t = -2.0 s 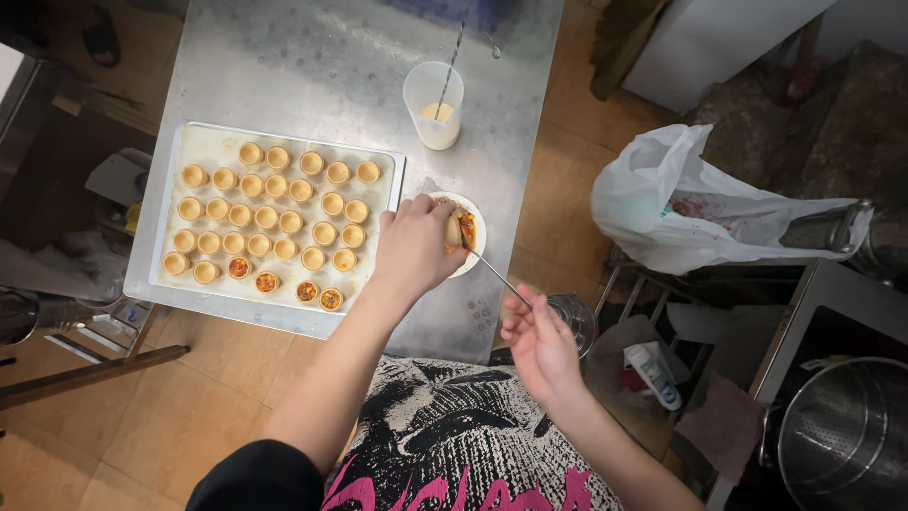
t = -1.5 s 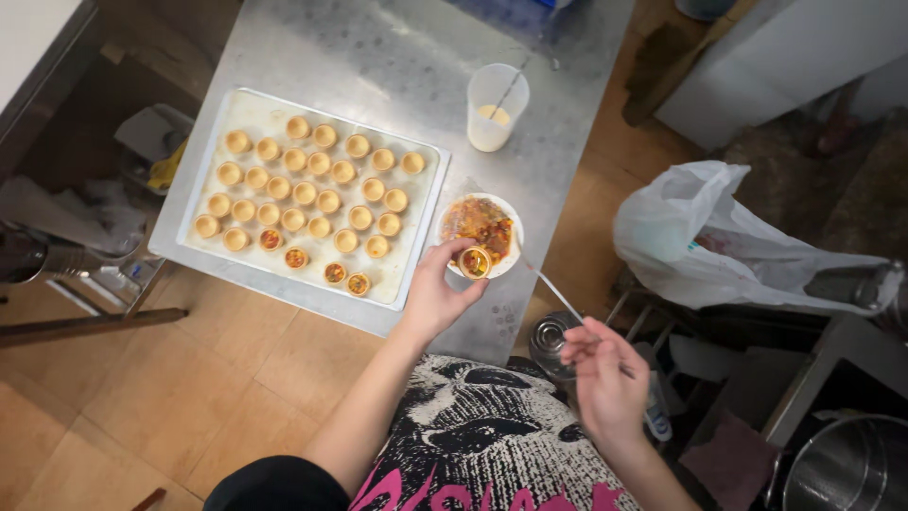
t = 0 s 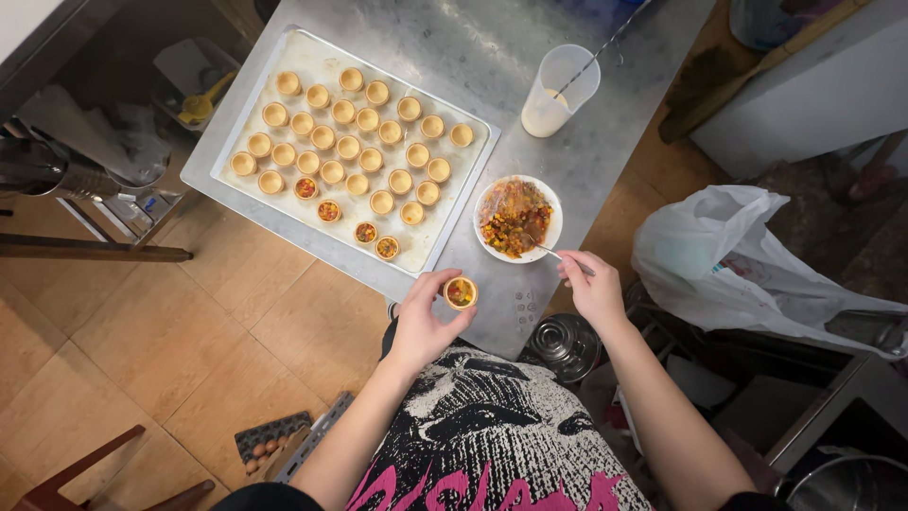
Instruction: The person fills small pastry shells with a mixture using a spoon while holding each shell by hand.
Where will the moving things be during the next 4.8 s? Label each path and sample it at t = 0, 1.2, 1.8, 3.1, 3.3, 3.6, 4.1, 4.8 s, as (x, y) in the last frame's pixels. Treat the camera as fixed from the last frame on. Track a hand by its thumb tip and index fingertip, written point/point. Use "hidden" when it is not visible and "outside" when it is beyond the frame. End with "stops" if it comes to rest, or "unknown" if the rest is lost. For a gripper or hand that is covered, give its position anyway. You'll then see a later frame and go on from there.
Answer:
small filled pastry shell: (460, 292) (512, 280) (516, 282) (524, 397) (531, 415) (608, 447) (793, 508) (647, 438)
long metal spoon: (553, 254) (591, 337) (578, 331) (646, 421) (664, 445) (731, 480) (869, 485) (752, 422)
left hand: (471, 310)/(457, 273) (519, 302)/(511, 258) (523, 304)/(515, 259) (531, 421)/(522, 374) (539, 439)/(530, 390) (613, 476)/(604, 424) outside/(787, 484) (662, 464)/(643, 413)
right hand: (567, 261)/(558, 255) (608, 360)/(602, 345) (608, 378)/(607, 363) (696, 441)/(674, 426) (711, 470)/(688, 454) (783, 505)/(760, 491) outside/(894, 490) (808, 425)/(778, 419)

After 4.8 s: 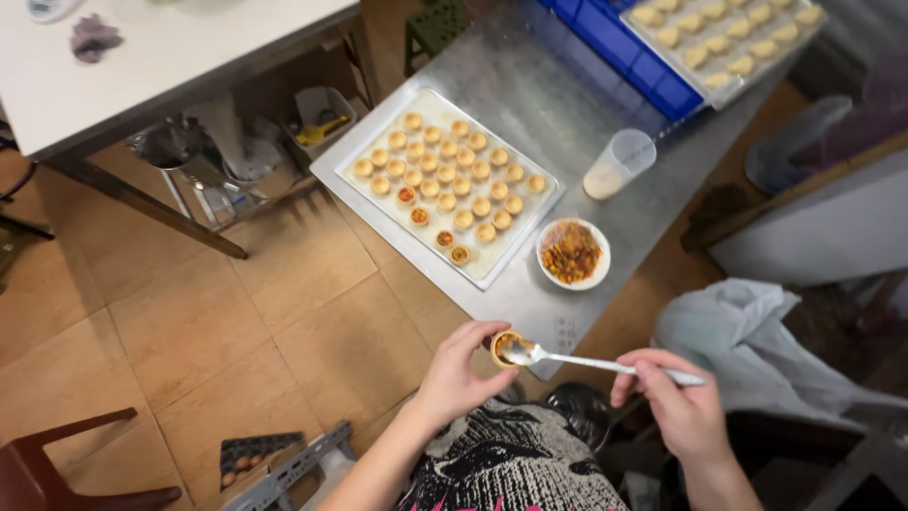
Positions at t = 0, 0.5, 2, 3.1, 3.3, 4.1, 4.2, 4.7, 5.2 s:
small filled pastry shell: (506, 348) (415, 283) (405, 252) (368, 200) (362, 190) (382, 199) (384, 200) (397, 206) (396, 262)
long metal spoon: (603, 365) (499, 290) (484, 267) (377, 205) (373, 203) (380, 211) (380, 210) (412, 219) (507, 267)
left hand: (514, 372)/(507, 326) (393, 287)/(394, 244) (383, 250)/(382, 212) (353, 191)/(352, 160) (346, 179)/(350, 150) (353, 180)/(352, 157) (350, 181)/(348, 159) (382, 202)/(379, 169) (399, 263)/(377, 246)
right hand: (643, 367)/(623, 363) (538, 294)/(521, 288) (522, 277)/(504, 278) (389, 225)/(386, 219) (384, 221)/(380, 212) (392, 229)/(386, 221) (393, 229)/(386, 220) (426, 239)/(421, 230) (532, 281)/(522, 272)

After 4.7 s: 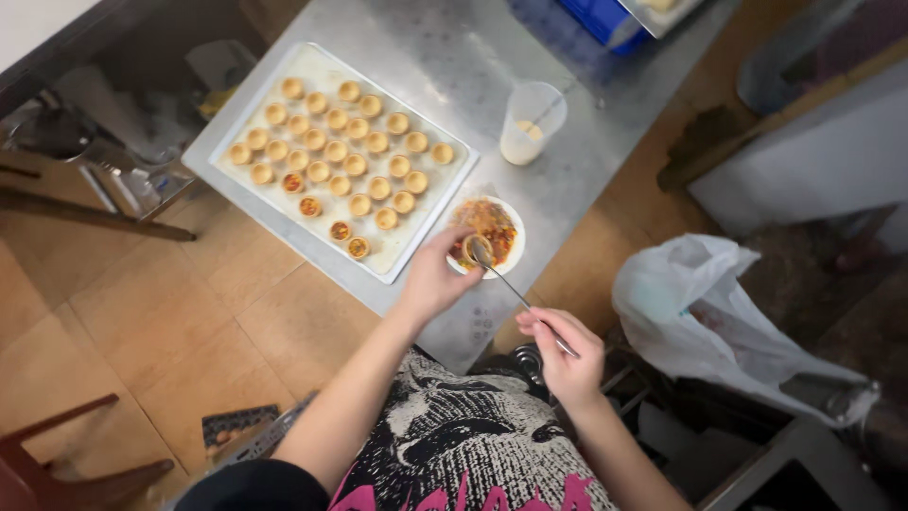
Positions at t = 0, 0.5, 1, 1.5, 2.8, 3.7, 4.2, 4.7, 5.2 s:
small filled pastry shell: (477, 250) (466, 295) (530, 350) (442, 342) (442, 342) (442, 342) (442, 342) (442, 342) hidden
long metal spoon: (521, 297) (623, 343) (712, 432) (651, 405) (507, 373) (521, 356) (577, 393) hidden hidden
left hand: (479, 270)/(473, 231) (482, 314)/(458, 295) (548, 378)/(527, 353) (483, 435)/(456, 421) (421, 335)/(426, 319) (316, 372)/(315, 351) (366, 428)/(362, 408) outside outside/(366, 494)
right hand: (539, 323)/(532, 310) (656, 364)/(641, 350) (732, 418)/(696, 390) (687, 420)/(669, 407) (525, 400)/(521, 380) (516, 395)/(518, 378) (563, 416)/(572, 394) (714, 472)/(759, 446) (443, 366)/(436, 336)

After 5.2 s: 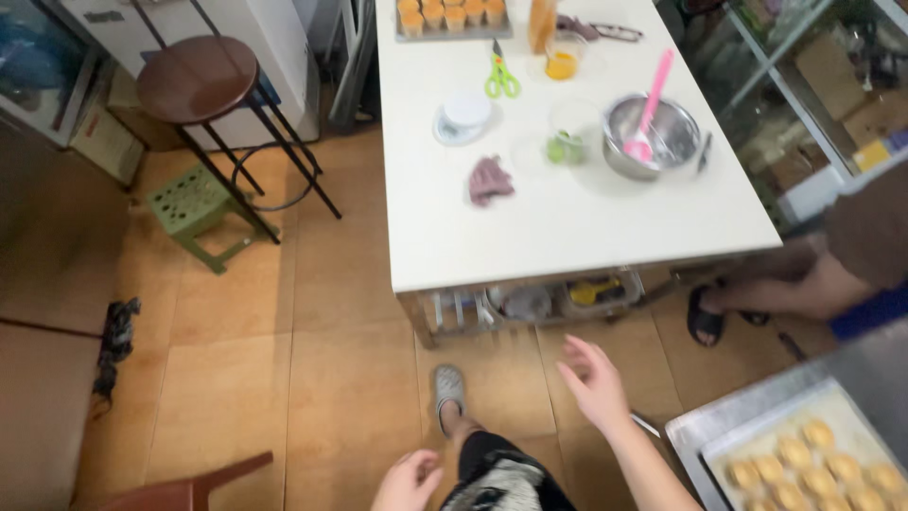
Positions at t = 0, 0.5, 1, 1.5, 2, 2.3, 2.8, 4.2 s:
small purple cloth: (490, 180) (442, 185) (530, 160) (664, 62) stops
metal tray of golden cupcakes: (453, 17) (453, 17) (453, 17) (453, 17) (453, 17) (453, 17) (455, 3) outside
white digital kitchen scale: (464, 118) (464, 118) (464, 118) (464, 118) (464, 118) (464, 118) (464, 118) (587, 105)
left hand: (443, 468)/(439, 450) (314, 298)/(311, 293) (308, 169)/(312, 161) (358, 103)/(361, 97) (401, 21)/(406, 19) outside outside (470, 46)/(480, 44)
right hand: (561, 365)/(567, 337) (448, 216)/(461, 199) (516, 128)/(518, 131) (593, 3)/(618, 3) (469, 93)/(477, 104) (451, 61)/(465, 77) (468, 25)/(474, 51) (564, 118)/(596, 121)

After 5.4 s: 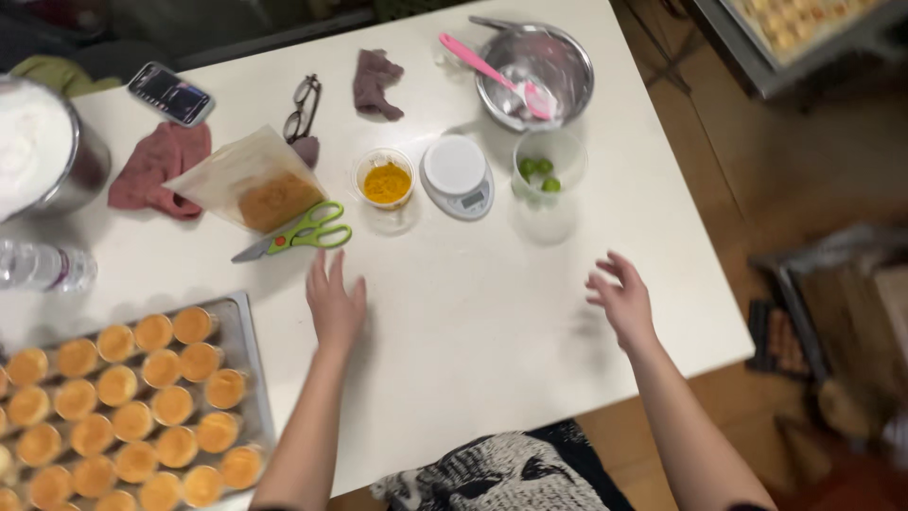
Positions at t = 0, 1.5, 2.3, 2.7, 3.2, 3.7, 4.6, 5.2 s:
small filled pastry shell: hidden outside outside outside outside (699, 270) (801, 259) (680, 415)
long metal spoon: hidden hidden hidden (846, 48) (846, 48) (750, 205) (824, 105) (676, 228)
baking tray of small pastry shells: (802, 21) (802, 21) (802, 21) (802, 21) (558, 282) (567, 277) (681, 318) (564, 505)
white bowl of filling: hidden outside outside outside outside (680, 186) (741, 114) (615, 252)
left hand: (360, 282)/(339, 254) (779, 336)/(773, 312) (745, 223)/(726, 210) (595, 244)/(566, 247) (464, 373)/(473, 381) (470, 361)/(480, 369) (612, 454)/(617, 444) outside
right hand: (594, 273)/(607, 253) (855, 404)/(839, 407) outside (833, 185)/(817, 186) (703, 209)/(691, 193) (729, 206)/(714, 183) (811, 129)/(773, 123) (662, 265)/(631, 260)

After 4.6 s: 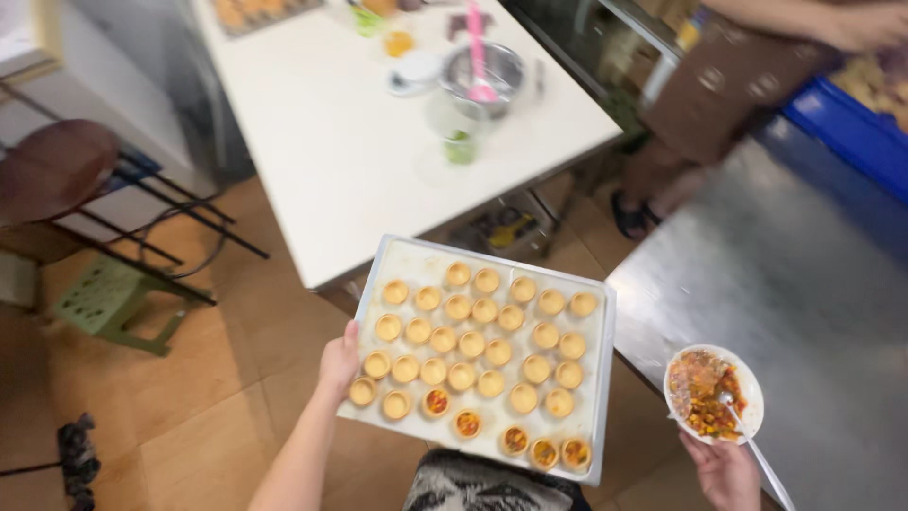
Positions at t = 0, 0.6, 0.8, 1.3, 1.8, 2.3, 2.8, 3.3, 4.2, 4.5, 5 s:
small filled pastry shell: (575, 454) (395, 348) (349, 310) (323, 221) (350, 179) stops
long metal spoon: (756, 451) (550, 303) (511, 273) (439, 250) (426, 218) (442, 198) (442, 198) (442, 198) (457, 235) (452, 213) (443, 201)
baking tray of small pastry shells: (480, 355) (294, 265) (264, 223) (287, 129) (338, 105) (353, 94) stops
white bowl of filling: (712, 393) (516, 276) (485, 247) (434, 215) (421, 184) (438, 170) stops
left hand: (353, 321)/(362, 345) (200, 247)/(216, 271) (186, 206)/(199, 232) (237, 98)/(241, 128) (296, 71)/(294, 80) outside outside outside (327, 115)/(341, 113) (300, 119)/(310, 110) (282, 111)/(280, 81)
right hand: (710, 420)/(703, 392) (511, 290)/(510, 277) (473, 261)/(476, 249) (408, 227)/(419, 219) (404, 194)/(424, 191) (421, 185)/(434, 200) unknown

